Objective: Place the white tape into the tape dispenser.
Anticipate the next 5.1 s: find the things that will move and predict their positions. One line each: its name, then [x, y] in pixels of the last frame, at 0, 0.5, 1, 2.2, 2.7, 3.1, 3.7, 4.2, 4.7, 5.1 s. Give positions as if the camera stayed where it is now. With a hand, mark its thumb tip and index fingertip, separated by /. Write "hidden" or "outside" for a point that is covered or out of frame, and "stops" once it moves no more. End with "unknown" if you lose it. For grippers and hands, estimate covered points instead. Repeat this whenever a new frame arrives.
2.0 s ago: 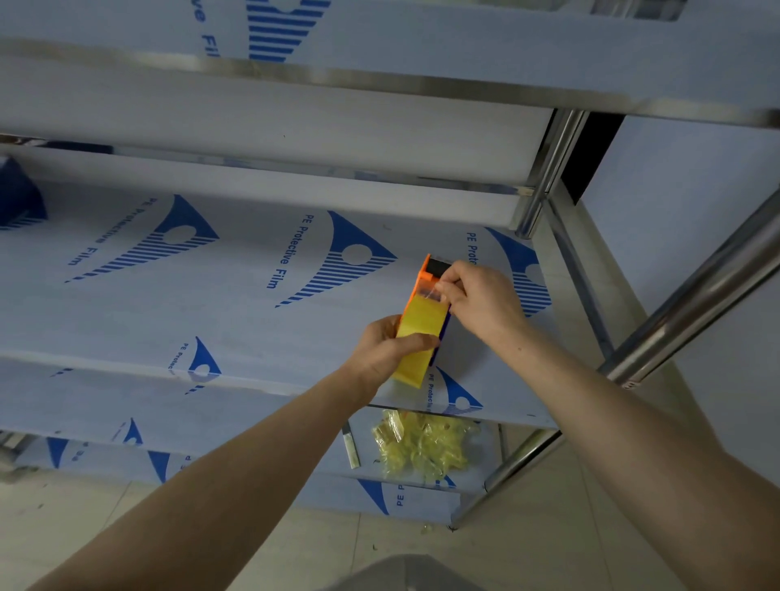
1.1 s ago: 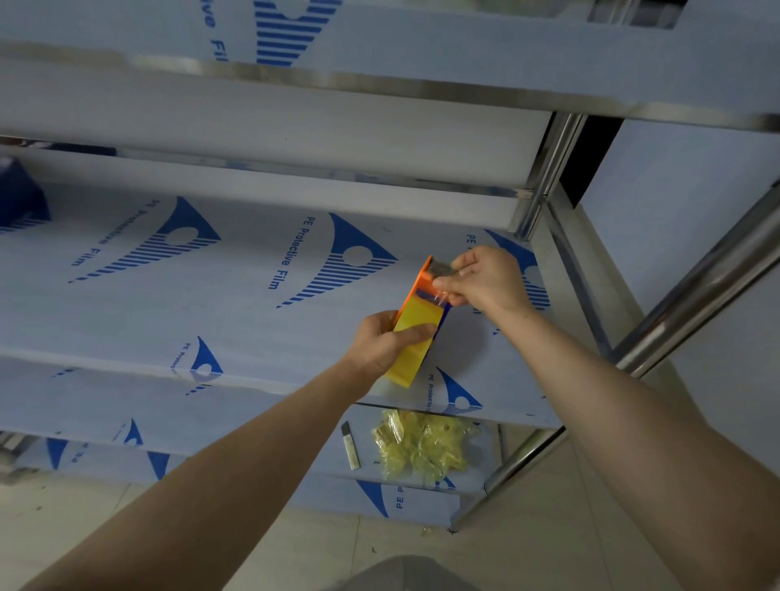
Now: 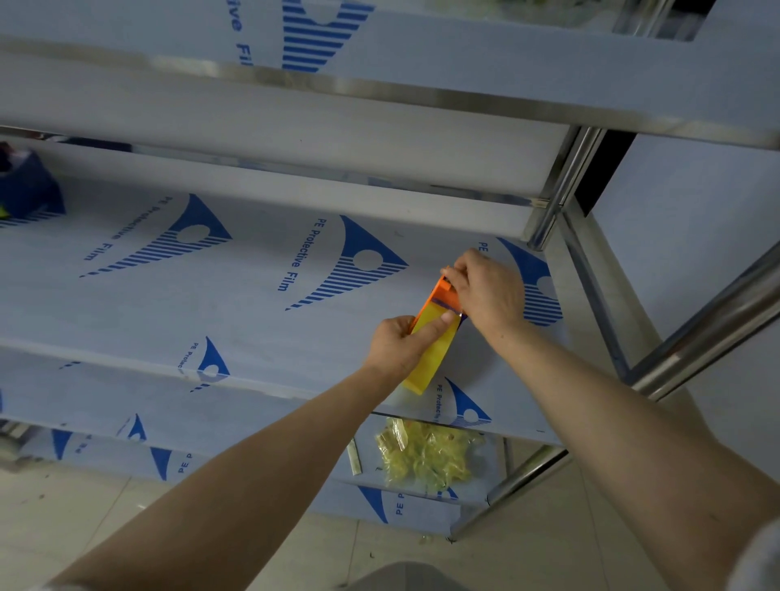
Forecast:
orange and blue tape dispenser with large yellow roll: [435, 333] [435, 330] [429, 340] [437, 344] [440, 345] [437, 347] [439, 347] [436, 348] stops
left hand: [452, 312]/[439, 336] [452, 329]/[432, 333] [430, 300]/[420, 329] [437, 304]/[413, 323] [439, 307]/[417, 330] [424, 334]/[424, 337] [440, 318]/[426, 339] [431, 322]/[423, 339] [426, 317]/[412, 340] [423, 315]/[410, 341]
right hand: [446, 261]/[462, 265] [446, 259]/[462, 263] [439, 265]/[461, 263] [463, 309]/[474, 296] [480, 306]/[480, 306] [462, 277]/[469, 285] [490, 267]/[492, 279] [491, 267]/[488, 281] [493, 267]/[494, 287] [483, 276]/[480, 297]

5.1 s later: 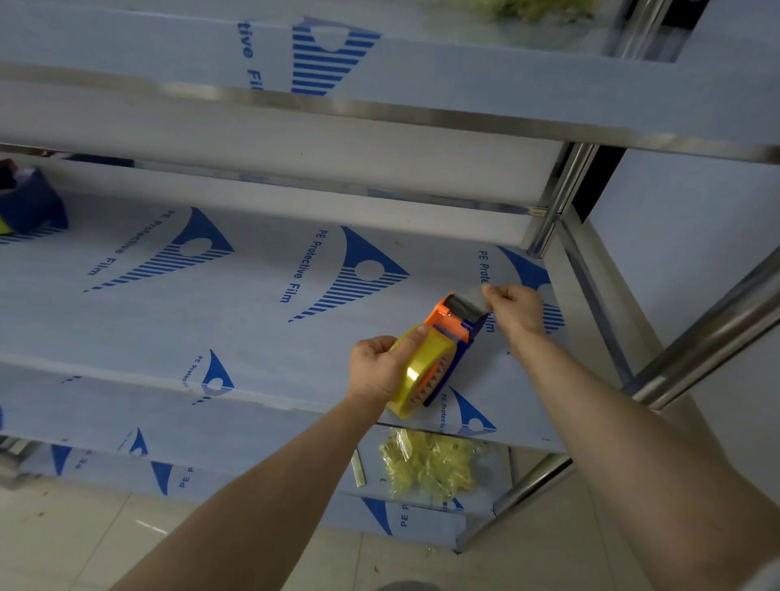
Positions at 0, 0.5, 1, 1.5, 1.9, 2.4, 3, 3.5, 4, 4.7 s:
orange and blue tape dispenser with large yellow roll: [435, 356] [434, 355] [434, 356] [436, 354] [437, 354] [437, 353] [369, 330] [177, 321] outside outside
left hand: [427, 325]/[414, 351] [424, 330]/[409, 360] [426, 329]/[413, 358] [422, 327]/[415, 355] [424, 325]/[415, 352] [424, 322]/[416, 348] [319, 301]/[341, 320] [45, 325]/[123, 338] outside outside
right hand: [485, 285]/[482, 306] [453, 350]/[461, 344] [452, 295]/[455, 298] [463, 299]/[462, 304] [468, 303]/[466, 306] [467, 300]/[455, 303] [375, 345]/[377, 335] [180, 323]/[196, 323] outside outside

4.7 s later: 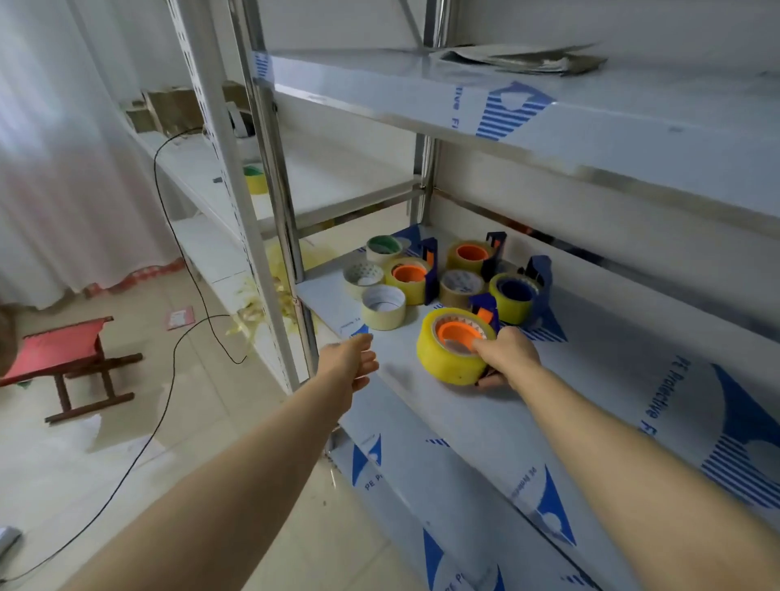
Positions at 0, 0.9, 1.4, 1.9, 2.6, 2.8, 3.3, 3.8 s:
orange and blue tape dispenser with large yellow roll: [458, 342] [447, 328] [447, 328] [447, 328] [447, 328] [447, 328] [442, 324] [434, 317]
brown tape roll: [462, 289] [454, 282] [466, 250] [409, 225] stops
whitish tape roll with patterned core: [363, 279] [367, 277] [366, 284] [369, 281] [365, 275] [363, 257] [354, 267] [354, 267]
left hand: [371, 340]/[373, 348] [363, 265]/[352, 250] [380, 253]/[379, 243] [361, 257]/[355, 247] [350, 264]/[349, 270] [369, 249]/[363, 236] [386, 311]/[405, 279] [409, 322]/[432, 285]
right hand: [461, 341]/[479, 346] [451, 282]/[464, 279] [470, 242]/[474, 248] [414, 220]/[420, 218] [432, 221]/[433, 218] [458, 248]/[468, 255] [446, 327]/[486, 312] [446, 331]/[488, 338]

